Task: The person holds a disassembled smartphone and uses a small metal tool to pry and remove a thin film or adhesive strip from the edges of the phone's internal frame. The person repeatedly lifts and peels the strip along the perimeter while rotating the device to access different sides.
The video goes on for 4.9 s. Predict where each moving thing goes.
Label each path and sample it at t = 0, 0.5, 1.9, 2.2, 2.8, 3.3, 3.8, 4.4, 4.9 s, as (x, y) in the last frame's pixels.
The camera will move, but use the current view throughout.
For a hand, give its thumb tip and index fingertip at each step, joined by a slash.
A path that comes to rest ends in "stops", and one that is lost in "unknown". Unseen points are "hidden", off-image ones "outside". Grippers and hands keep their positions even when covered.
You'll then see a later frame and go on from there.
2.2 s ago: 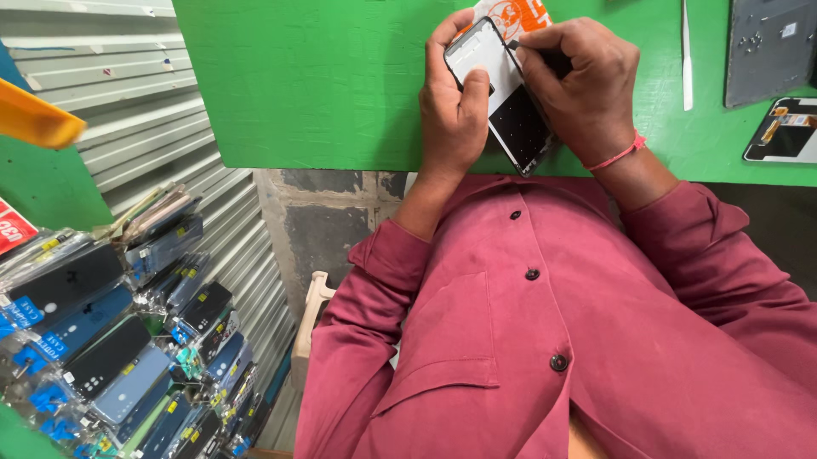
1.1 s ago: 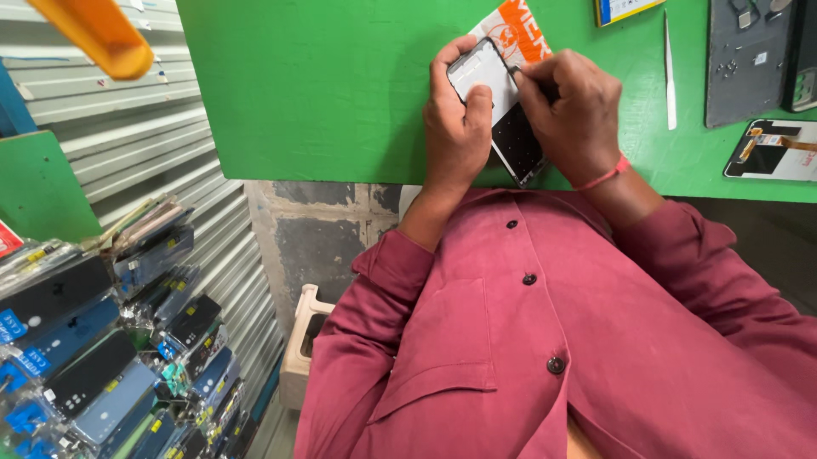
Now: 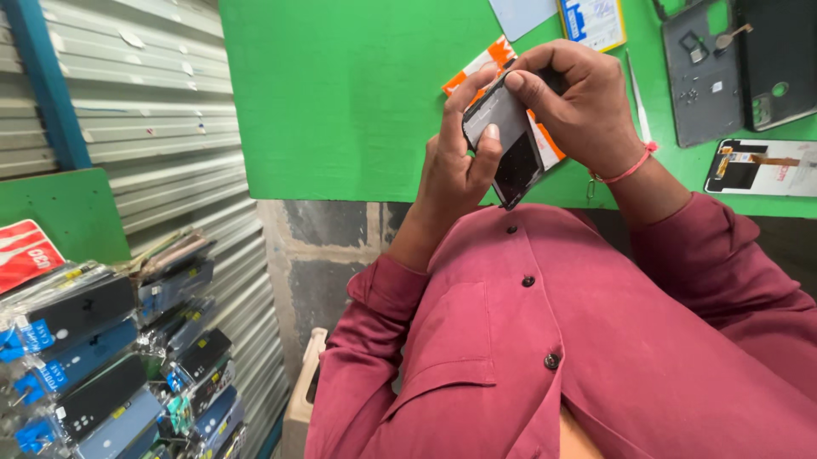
disassembled smartphone frame: (506, 138) (497, 153) (480, 114) (481, 113) (479, 111) (479, 111) (481, 113) (483, 118) (487, 117)
small dark metal pry tool: (531, 74) hidden (518, 106) (517, 105) (505, 97) (513, 106) (499, 90) (480, 70) (496, 62)
left hand: (490, 128)/(480, 78) (489, 143)/(483, 83) (457, 96)/(445, 62) (458, 94)/(445, 60) (461, 90)/(445, 58) (463, 91)/(444, 59) (461, 91)/(445, 60) (465, 94)/(449, 61) (468, 94)/(449, 57)
right hand: (512, 72)/(516, 73) (545, 105)/(552, 111) (521, 113)/(522, 108) (516, 109)/(519, 106) (501, 103)/(515, 106) (500, 100)/(510, 99) (489, 85)/(500, 90) (484, 83)/(490, 82) (498, 68)/(500, 64)

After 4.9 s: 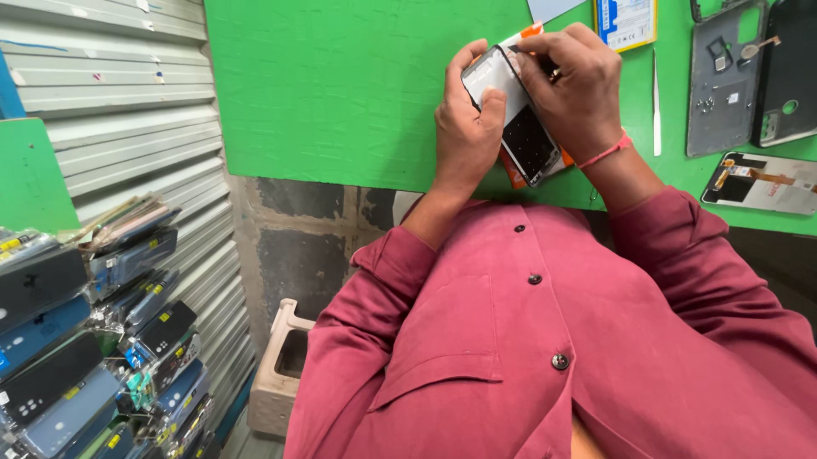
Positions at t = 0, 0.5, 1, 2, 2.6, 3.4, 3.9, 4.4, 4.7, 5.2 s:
disassembled smartphone frame: (511, 115) (507, 116) (509, 116) (510, 114) (508, 115) (510, 110) (535, 158) (531, 154) (537, 199) (535, 199)
small dark metal pry tool: (526, 54) (507, 53) (530, 55) (517, 55) (508, 49) (524, 60) (554, 69) (597, 82) (632, 92) (600, 120)
left hand: (493, 87)/(476, 43) (489, 85)/(471, 44) (494, 90)/(476, 44) (491, 88)/(474, 46) (492, 87)/(476, 44) (492, 82)/(478, 43) (515, 138)/(518, 87) (531, 156)/(552, 99) (517, 174)/(534, 117) (514, 180)/(526, 127)
right hand: (527, 60)/(530, 56) (512, 57)/(514, 53) (536, 64)/(535, 58) (521, 67)/(517, 62) (517, 63)/(519, 57) (510, 57)/(521, 57) (616, 88)/(592, 82) (588, 107)/(599, 108) (660, 90)/(622, 120) (586, 202)/(582, 146)

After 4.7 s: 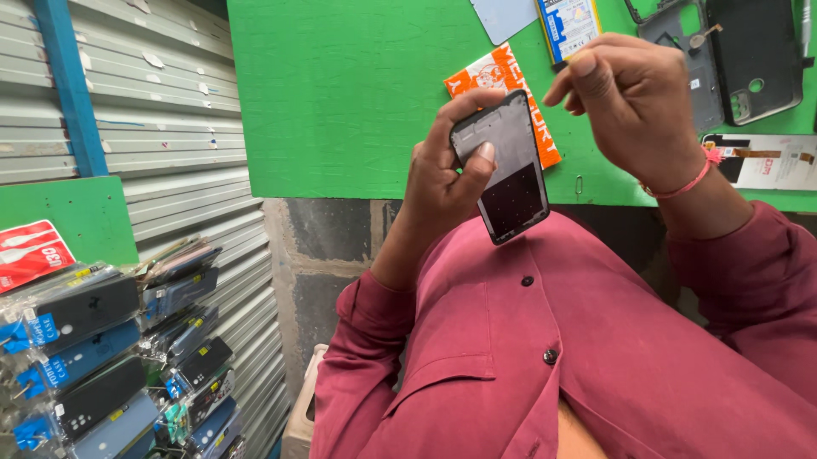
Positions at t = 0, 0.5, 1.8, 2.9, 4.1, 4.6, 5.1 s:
disassembled smartphone frame: (503, 166) (501, 166) (482, 149) (464, 122) (472, 105) (466, 104) (470, 110)
small dark metal pry tool: (562, 65) (537, 88) (543, 127) hidden (539, 115) (523, 110) (527, 125)
left hand: (483, 146)/(488, 97) (482, 153)/(483, 106) (460, 138)/(453, 95) (425, 98)/(419, 67) (451, 100)/(435, 61) (440, 85)/(430, 60) (445, 85)/(435, 64)
right hand: (579, 58)/(563, 91) (540, 160)/(527, 111) (536, 161)/(529, 129) (550, 119)/(536, 121) (541, 113)/(539, 110) (524, 115)/(528, 110) (519, 119)/(521, 116)

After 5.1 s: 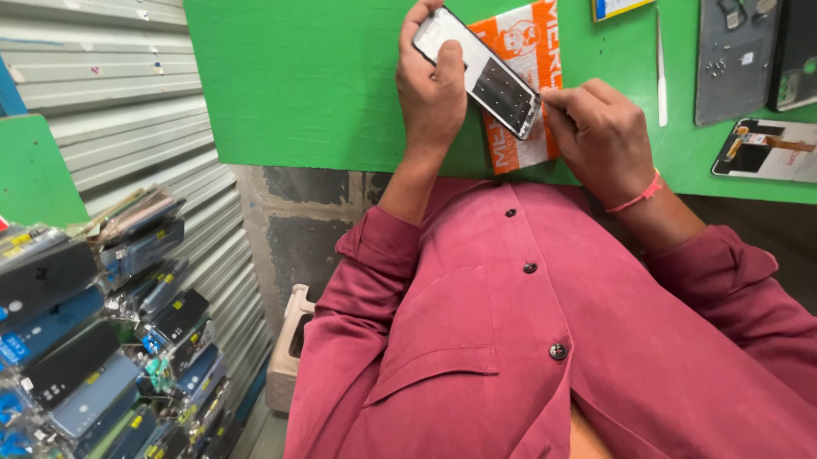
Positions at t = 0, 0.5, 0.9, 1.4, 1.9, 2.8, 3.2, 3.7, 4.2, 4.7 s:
disassembled smartphone frame: (476, 73) (475, 72) (500, 97) (502, 92) (503, 95) (498, 87) (498, 95) (495, 93) (498, 94) (496, 100)
small dark metal pry tool: (546, 98) (522, 72) (543, 93) (556, 96) (553, 98) (547, 91) (547, 110) (507, 57) (534, 95) (501, 51)
left hand: (447, 39)/(433, 7) (454, 40)/(439, 1) (480, 67)/(469, 24) (482, 66)/(471, 17) (482, 69)/(471, 22) (478, 59)/(466, 9) (482, 62)/(468, 13) (480, 63)/(468, 16) (479, 64)/(456, 7) (483, 66)/(454, 9)
right hand: (537, 90)/(540, 86) (517, 77)/(522, 76) (546, 105)/(547, 96) (558, 98)/(560, 94) (552, 101)/(556, 95) (543, 99)/(546, 93) (536, 99)/(539, 91) (514, 78)/(516, 73) (519, 77)/(521, 70) (508, 64)/(506, 61)

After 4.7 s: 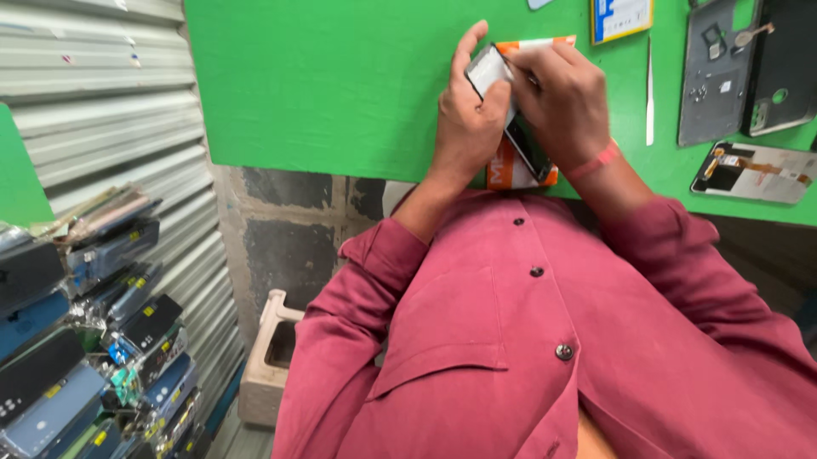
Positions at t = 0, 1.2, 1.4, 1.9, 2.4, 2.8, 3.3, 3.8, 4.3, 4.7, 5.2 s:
disassembled smartphone frame: (508, 112) (519, 130) (524, 131) (523, 137) (509, 134) (493, 129) (476, 121) (486, 130) (489, 105) (495, 104) (497, 105)
small dark metal pry tool: (518, 66) (527, 22) (550, 46) (576, 82) (573, 100) (563, 120) (569, 132) (573, 137) (576, 111) (559, 132) (559, 127)
left hand: (499, 80)/(475, 24) (508, 106)/(497, 33) (519, 113)/(513, 36) (506, 131)/(519, 63) (480, 127)/(491, 59) (460, 124)/(463, 48) (431, 114)/(423, 37) (445, 117)/(446, 44) (462, 72)/(459, 16) (470, 77)/(468, 34) (474, 71)/(470, 26)
right hand: (523, 79)/(522, 76) (529, 62)/(541, 51) (554, 35)/(562, 55) (553, 127)/(551, 90) (563, 145)/(552, 111) (584, 170)/(559, 137) (583, 190)/(557, 147) (548, 157)/(555, 147) (586, 112)/(580, 105) (557, 130)/(562, 126) (546, 121)/(563, 127)

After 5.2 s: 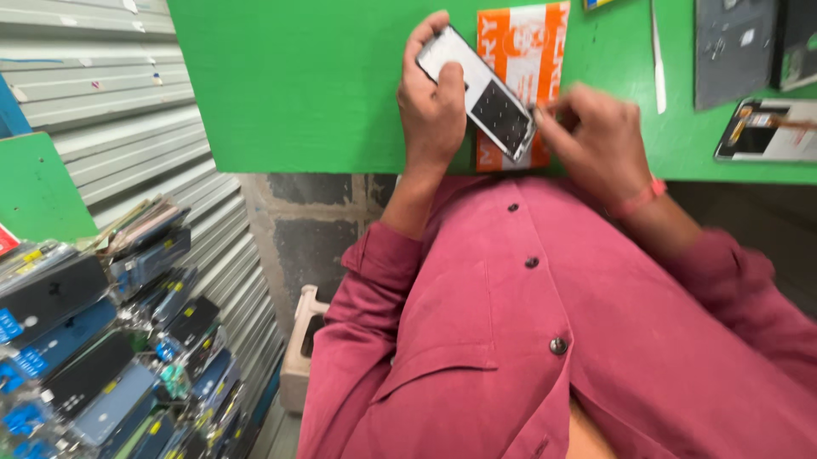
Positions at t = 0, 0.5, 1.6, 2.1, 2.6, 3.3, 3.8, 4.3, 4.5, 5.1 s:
small dark metal pry tool: (543, 110) (496, 63) (547, 78) (543, 100) (552, 111) (545, 112) (538, 117) (518, 88) (538, 123) (518, 109)
orange and white Mercury box: (518, 87) (518, 87) (498, 60) stops
left hand: (447, 60)/(437, 14) (445, 63)/(440, 20) (450, 55)/(450, 7) (450, 52)/(445, 5) (450, 51)/(439, 10) (448, 49)/(435, 11) (445, 47)/(434, 17) (453, 49)/(445, 16) (456, 52)/(447, 7) (454, 51)/outside
right hand: (528, 104)/(547, 108) (492, 71)/(508, 69) (552, 81)/(553, 72) (546, 104)/(548, 96) (557, 112)/(559, 108) (546, 112)/(549, 109) (531, 117)/(536, 111) (526, 112)/(530, 105) (521, 110)/(526, 108) (494, 86)/(496, 73)

